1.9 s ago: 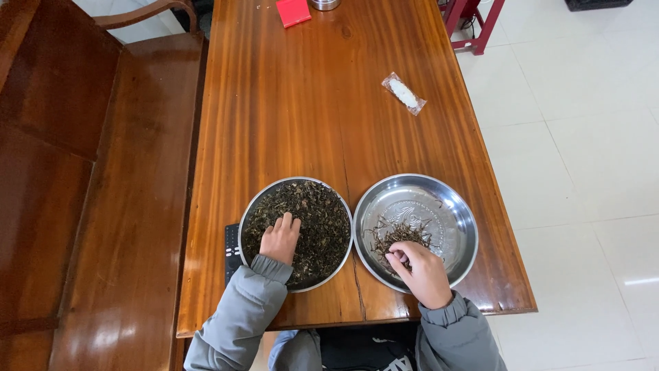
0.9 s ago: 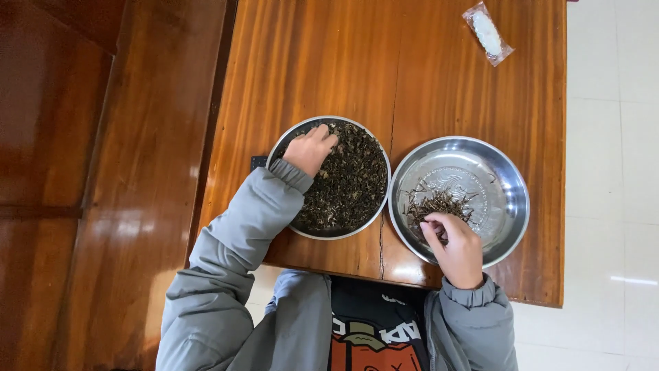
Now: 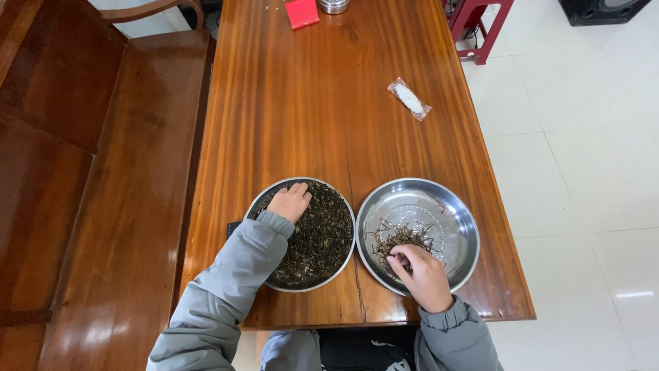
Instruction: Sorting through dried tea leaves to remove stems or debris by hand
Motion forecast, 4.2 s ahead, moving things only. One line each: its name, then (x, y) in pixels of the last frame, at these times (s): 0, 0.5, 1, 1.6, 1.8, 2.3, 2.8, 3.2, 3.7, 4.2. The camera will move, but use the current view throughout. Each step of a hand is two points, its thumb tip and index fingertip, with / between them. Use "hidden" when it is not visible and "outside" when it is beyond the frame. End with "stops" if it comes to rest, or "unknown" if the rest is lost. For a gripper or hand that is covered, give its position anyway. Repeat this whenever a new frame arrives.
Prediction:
thin brown tea stem: hidden hidden (315, 228) (377, 255) (376, 252) (400, 244) hidden hidden hidden hidden
left hand: (302, 199)/(303, 199) (294, 218)/(307, 208) (305, 233)/(317, 223) (369, 258)/(376, 253) (361, 253)/(367, 246) (301, 245)/(300, 221) (304, 232)/(301, 230) (305, 236)/(281, 211) (298, 238)/(298, 222) (301, 242)/(298, 225)
right hand: (390, 259)/(393, 254) (388, 259)/(390, 254) (384, 261)/(387, 254) (374, 261)/(376, 258) (380, 258)/(381, 255) (401, 250)/(401, 244) (400, 250)/(403, 247) (397, 252)/(400, 248) stops

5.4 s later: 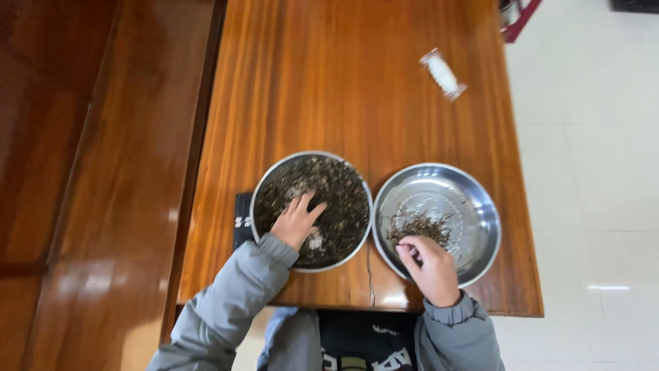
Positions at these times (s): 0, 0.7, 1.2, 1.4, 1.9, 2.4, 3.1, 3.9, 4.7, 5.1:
thin brown tea stem: hidden hidden hidden hidden hidden hidden hidden (306, 197) (366, 253) (361, 261)
left hand: (316, 226)/(323, 203) (307, 195)/(316, 181) (317, 214)/(311, 207) (323, 209)/(314, 204) (316, 206)/(312, 203) (317, 200)/(315, 199) (315, 206)/(312, 206) (313, 213)/(306, 215) (362, 251)/(359, 255) (365, 264)/(360, 260)
right hand: (400, 247)/(400, 244) (403, 249)/(406, 248) (398, 249)/(401, 247) (401, 250)/(403, 248) (402, 252)/(404, 251) (403, 257)/(406, 254) (406, 257)/(408, 255) (412, 259)/(413, 255) (367, 256)/(373, 255) (361, 263)/(363, 263)

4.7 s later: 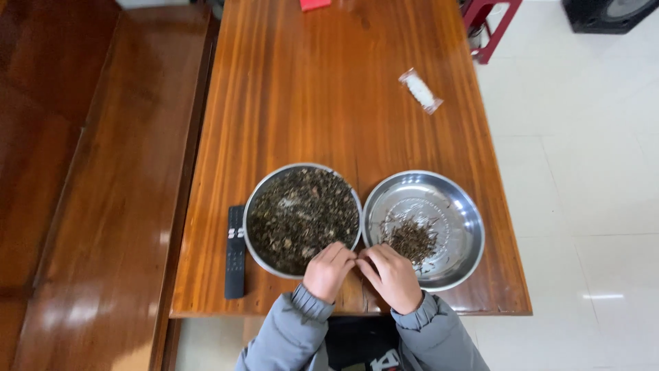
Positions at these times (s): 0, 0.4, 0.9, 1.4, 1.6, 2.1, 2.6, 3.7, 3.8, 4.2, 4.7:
thin brown tea stem: (357, 258) (354, 267) (402, 244) hidden hidden hidden hidden hidden hidden hidden hidden
left hand: (354, 256)/(351, 260) (357, 269)/(352, 266) (307, 235)/(302, 230) (308, 236)/(301, 234) (307, 234)/(300, 236) (304, 230)/(299, 233) (299, 232)/(303, 224) stops
right hand: (359, 260)/(364, 259) (354, 268)/(355, 268) (405, 244)/(405, 242) (404, 246)/(408, 247) (413, 244)/(417, 248) (401, 245)/(403, 248) (390, 248)/(391, 250) (381, 251)/(381, 253) (378, 252)/(378, 253) (377, 256)/(380, 252) (381, 256)/(384, 253)

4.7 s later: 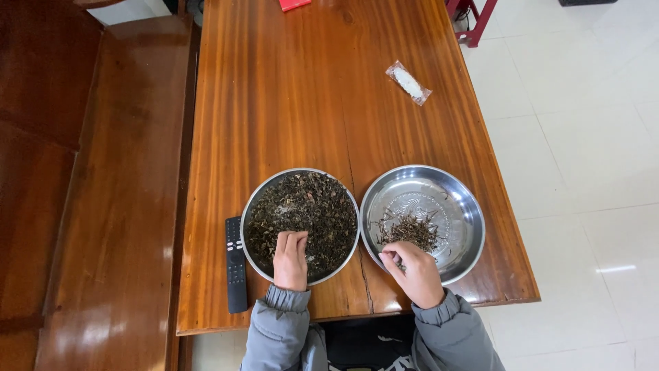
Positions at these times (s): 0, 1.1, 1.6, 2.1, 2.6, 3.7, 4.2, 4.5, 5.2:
thin brown tea stem: hidden (371, 247) (409, 245) (414, 240) (409, 239) (426, 236) (421, 237) hidden hidden
left hand: (303, 239)/(304, 234) (369, 248)/(368, 242) (402, 243)/(403, 244) (406, 240)/(407, 240) (402, 239)/(403, 240) (401, 239)/(401, 237) (367, 247)/(385, 233) (322, 245)/(310, 215) (313, 238)/(310, 231)
right hand: (383, 256)/(385, 253) (372, 257)/(371, 244) (409, 250)/(407, 242) (416, 244)/(414, 238) (413, 242)/(412, 240) (426, 240)/(427, 241) (421, 241)/(424, 242) (411, 240)/(413, 240) (408, 243)/(408, 242)

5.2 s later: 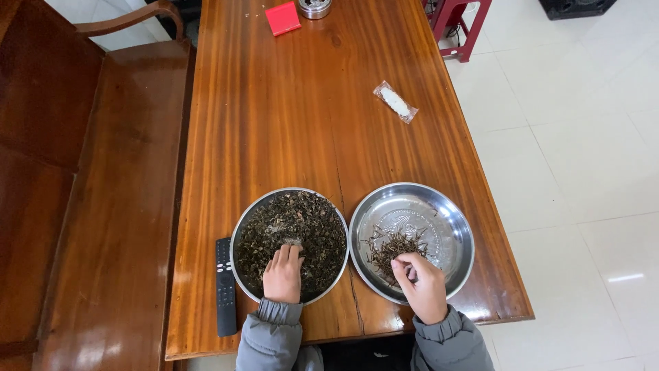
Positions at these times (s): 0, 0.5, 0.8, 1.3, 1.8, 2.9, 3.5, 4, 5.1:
left hand: (303, 259)/(299, 252) (300, 254)/(299, 251) (298, 255)/(300, 251) (305, 251)/(295, 261) (306, 279)/(290, 252) (291, 257)/(293, 253) (293, 253)/(294, 246) (283, 240)/(286, 233) (291, 250)/(294, 243)

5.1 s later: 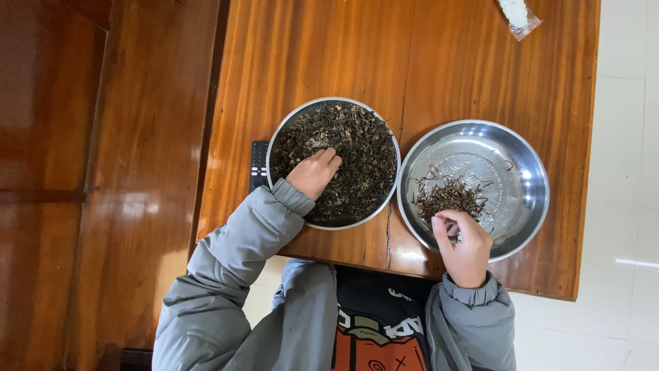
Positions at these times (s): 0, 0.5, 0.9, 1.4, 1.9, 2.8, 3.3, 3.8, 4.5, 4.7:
clump of dried tea leaves: hidden hidden hidden hidden hidden hidden hidden (324, 163) (327, 178) (327, 175)
thin brown tea stem: hidden hidden hidden (341, 152) (390, 193) (468, 211) hidden hidden hidden hidden
left hand: (332, 166)/(337, 160) (329, 163)/(341, 160) (333, 161)/(339, 158) (340, 168)/(338, 170) (377, 200)/(388, 202) (354, 192)/(343, 153) (344, 181)/(340, 167) (310, 155)/(321, 150) (316, 175)/(332, 159) (327, 179)/(333, 160)
right hand: (436, 216)/(439, 215) (436, 221)/(437, 218) (437, 223)/(437, 221) (430, 221)/(431, 219) (417, 224)/(421, 215) (464, 215)/(470, 219) (463, 216)/(467, 217) (426, 212)/(432, 215) (342, 179)/(342, 173) (337, 179)/(336, 173)

